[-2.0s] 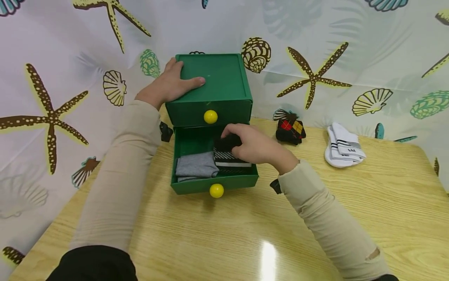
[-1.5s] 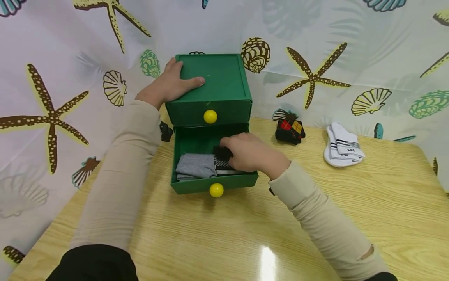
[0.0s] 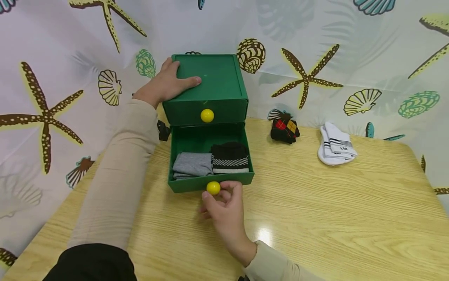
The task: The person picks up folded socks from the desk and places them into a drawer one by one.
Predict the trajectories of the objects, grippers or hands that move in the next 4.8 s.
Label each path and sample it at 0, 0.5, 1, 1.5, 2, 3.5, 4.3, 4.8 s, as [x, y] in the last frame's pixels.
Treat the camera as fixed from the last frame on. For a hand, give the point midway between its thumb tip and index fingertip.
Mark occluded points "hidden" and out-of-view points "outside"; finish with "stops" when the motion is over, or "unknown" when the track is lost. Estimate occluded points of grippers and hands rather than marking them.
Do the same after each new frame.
green drawer with yellow knob: [210, 166] [211, 165] [209, 155] [208, 145] [208, 139] [208, 132] stops
green drawer with yellow knob: hidden hidden hidden hidden hidden [209, 150] [210, 157] [209, 172]
right hand: [202, 184] [200, 178] [198, 165] [197, 151] [197, 141] [200, 150] [199, 162] [199, 185]

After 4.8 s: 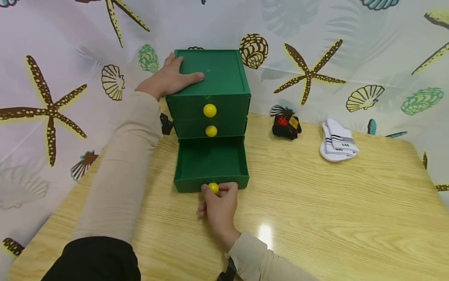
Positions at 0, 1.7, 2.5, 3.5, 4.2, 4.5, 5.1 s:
white socks with black stripes: [338, 141] [337, 141] [331, 142] [250, 165] [214, 162] [200, 165] [199, 165]
right hand: [201, 179] [322, 138] [313, 139] [239, 149] [208, 150] [201, 153] [202, 160]

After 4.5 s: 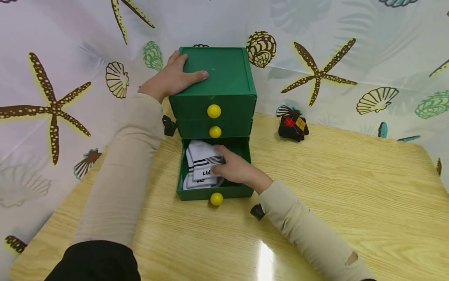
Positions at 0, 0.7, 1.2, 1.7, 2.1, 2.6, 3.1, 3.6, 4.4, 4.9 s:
black argyle socks with red and yellow diamonds: [293, 127] [293, 127] [293, 127] [291, 128] [285, 130] [285, 142] [249, 159] [233, 168] [225, 177] [225, 173]
right hand: [205, 154] [205, 161] [215, 154] [282, 125] [274, 129] [268, 133] [230, 144] [217, 156] [211, 165] [209, 167]

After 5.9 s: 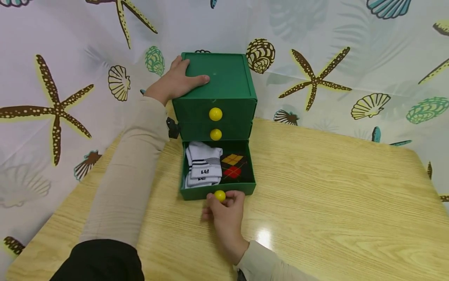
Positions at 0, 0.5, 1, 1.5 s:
green drawer with yellow knob: [217, 172] [216, 163] [216, 153] hidden
right hand: [207, 187] [206, 168] [205, 155] unknown

